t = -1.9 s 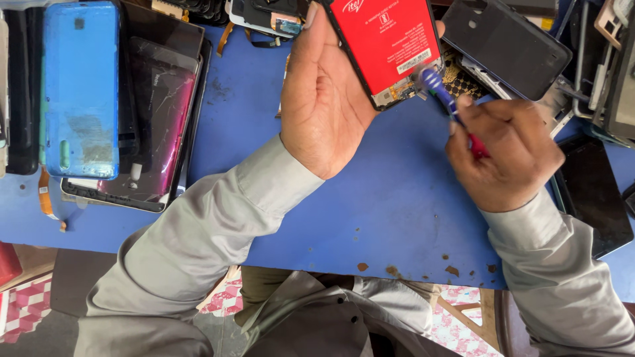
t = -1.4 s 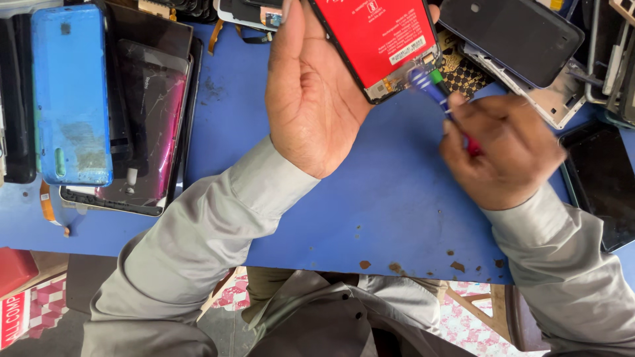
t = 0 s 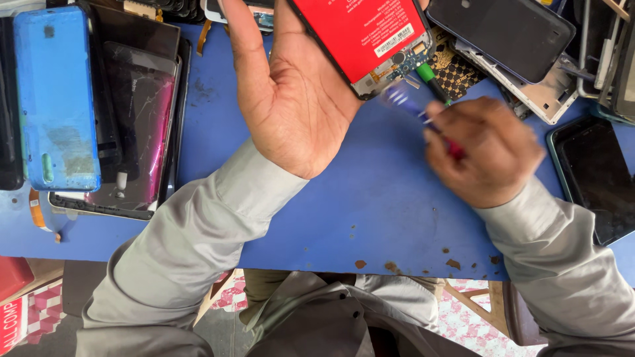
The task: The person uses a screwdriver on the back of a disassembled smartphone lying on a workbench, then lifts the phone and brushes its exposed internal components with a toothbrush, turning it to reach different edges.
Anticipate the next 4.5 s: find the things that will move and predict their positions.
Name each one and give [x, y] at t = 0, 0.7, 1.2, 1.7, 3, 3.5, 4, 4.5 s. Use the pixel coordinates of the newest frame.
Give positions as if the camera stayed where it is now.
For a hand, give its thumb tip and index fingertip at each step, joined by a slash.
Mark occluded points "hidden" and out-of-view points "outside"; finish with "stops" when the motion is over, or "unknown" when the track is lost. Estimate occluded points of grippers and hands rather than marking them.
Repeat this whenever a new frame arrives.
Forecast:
opened smartphone with red battery: [355, 10] [358, 9] [359, 4] [365, 10] outside [369, 3] [365, 4] [357, 0]
blue and red toothbrush: [433, 125] [434, 121] [433, 125] [467, 109] [429, 123] [436, 121] [410, 133] [423, 133]
left hand: [220, 17]/outside [229, 7]/outside [234, 14]/outside [235, 10]/outside [235, 5]/outside [253, 19]/outside [258, 15]/outside [247, 11]/outside
right hand: [439, 130]/[447, 115] [438, 128]/[447, 113] [433, 127]/[442, 112] [453, 108]/[462, 101] [428, 123]/[438, 103] [428, 117]/[439, 106] [413, 140]/[418, 125] [420, 132]/[425, 120]

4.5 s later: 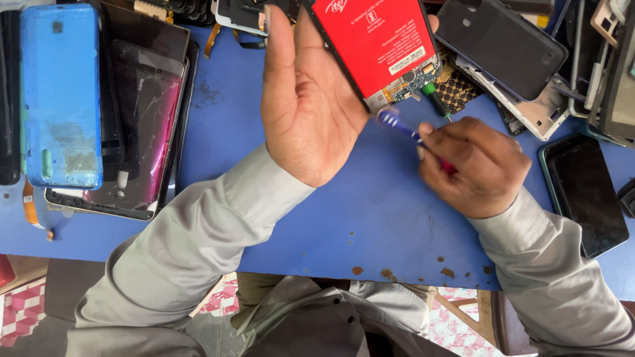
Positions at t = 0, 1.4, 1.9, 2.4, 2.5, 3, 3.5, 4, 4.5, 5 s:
opened smartphone with red battery: [368, 15] [381, 40] [382, 41] [382, 39] [382, 40] [383, 43] [378, 42] [381, 64] [417, 91] [428, 111]
blue and red toothbrush: [424, 144] [463, 155] [469, 153] [468, 157] [467, 160] [466, 156] [428, 163] [482, 157] [451, 173] [506, 148]
left hand: [262, 19]/outside [383, 47]/[399, 5] [388, 56]/[397, 14] [387, 53]/[398, 18] [383, 62]/[392, 26] [385, 63]/[396, 26] [383, 60]/[392, 25] [379, 78]/[388, 41] [396, 116]/[412, 61] [403, 141]/[420, 76]
right hand: [419, 143]/[426, 132] [447, 141]/[467, 133] [459, 141]/[473, 129] [458, 142]/[476, 142] [458, 145]/[477, 146] [452, 140]/[476, 143] [435, 161]/[450, 153] [465, 148]/[490, 143] [446, 166]/[465, 155] [494, 125]/[515, 126]

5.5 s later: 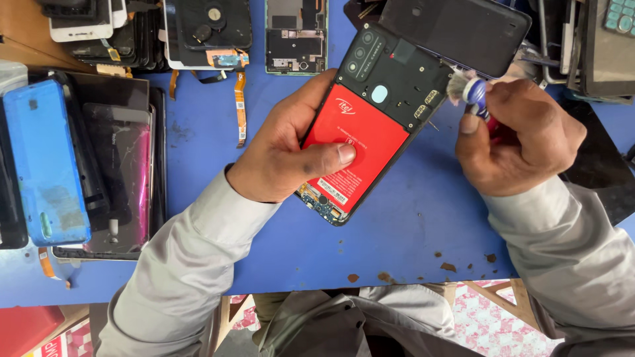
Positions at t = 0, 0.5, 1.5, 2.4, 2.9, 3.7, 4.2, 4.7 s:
opened smartphone with red battery: [369, 123] [369, 123] [360, 110] [356, 96] [353, 90] [346, 81] [350, 79] [315, 53]
blue and red toothbrush: [486, 115] [474, 127] [474, 118] [415, 158] [393, 186] [390, 184] [421, 151] [405, 158]
left hand: [350, 157]/[367, 87] [349, 155]/[366, 89] [343, 143]/[353, 69] [337, 128]/[349, 65] [335, 122]/[346, 63] [332, 110]/[335, 52] [337, 110]/[339, 53] [313, 72]/[313, 44]
right hand: [466, 101]/[494, 99] [464, 117]/[485, 107] [457, 116]/[470, 99] [405, 148]/[424, 143] [385, 184]/[394, 169] [386, 184]/[393, 167] [399, 143]/[409, 128] [402, 150]/[403, 137]

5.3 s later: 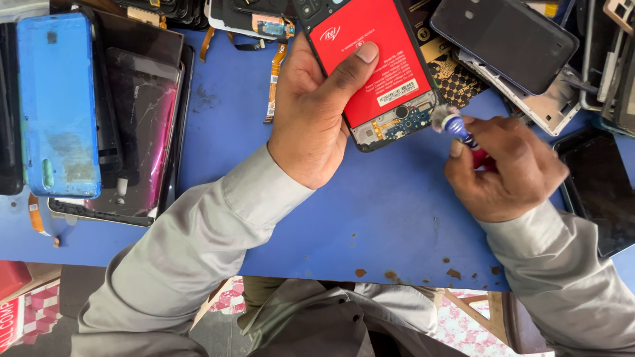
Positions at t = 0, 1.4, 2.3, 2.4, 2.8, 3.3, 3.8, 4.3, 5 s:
opened smartphone with red battery: [358, 35] [361, 53] [380, 55] [376, 51] [372, 45] [373, 46] stops
blue and red toothbrush: [472, 145] [444, 162] [485, 144] [455, 155] [434, 156] [453, 147] [454, 148] [442, 154] [467, 142]
left hand: [361, 50]/[356, 23] [354, 61]/[362, 42] [371, 55]/[397, 32] [371, 53]/[393, 28] [371, 52]/[385, 23] [375, 53]/[391, 22] [376, 62]/[376, 23] [380, 61]/[376, 24] [381, 65]/[375, 25]
right hand: [456, 127]/[474, 122] [439, 153]/[455, 144] [444, 145]/[470, 124] [433, 162]/[452, 138] [429, 160]/[443, 144] [432, 147]/[452, 132] [440, 148]/[456, 140] [433, 153]/[441, 141] [445, 133]/[459, 126]

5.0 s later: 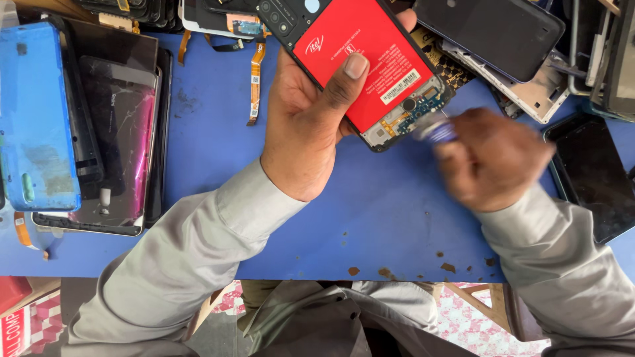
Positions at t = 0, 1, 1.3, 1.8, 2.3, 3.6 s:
opened smartphone with red battery: [350, 45] [353, 35] [352, 51] [345, 53] [367, 82] [355, 58]
blue and red toothbrush: [453, 134] [463, 122] [468, 109] [453, 122] [429, 137] [431, 138]
left hand: [355, 60]/[350, 19] [365, 77]/[377, 50] [366, 88]/[376, 28] [371, 86]/outside [354, 108]/[335, 30] [298, 63]/[324, 8]
right hand: [430, 126]/[445, 118] [458, 122]/[458, 120] [460, 110]/[457, 118] [446, 121]/[442, 118] [415, 137]/[432, 130] [411, 144]/[433, 127]

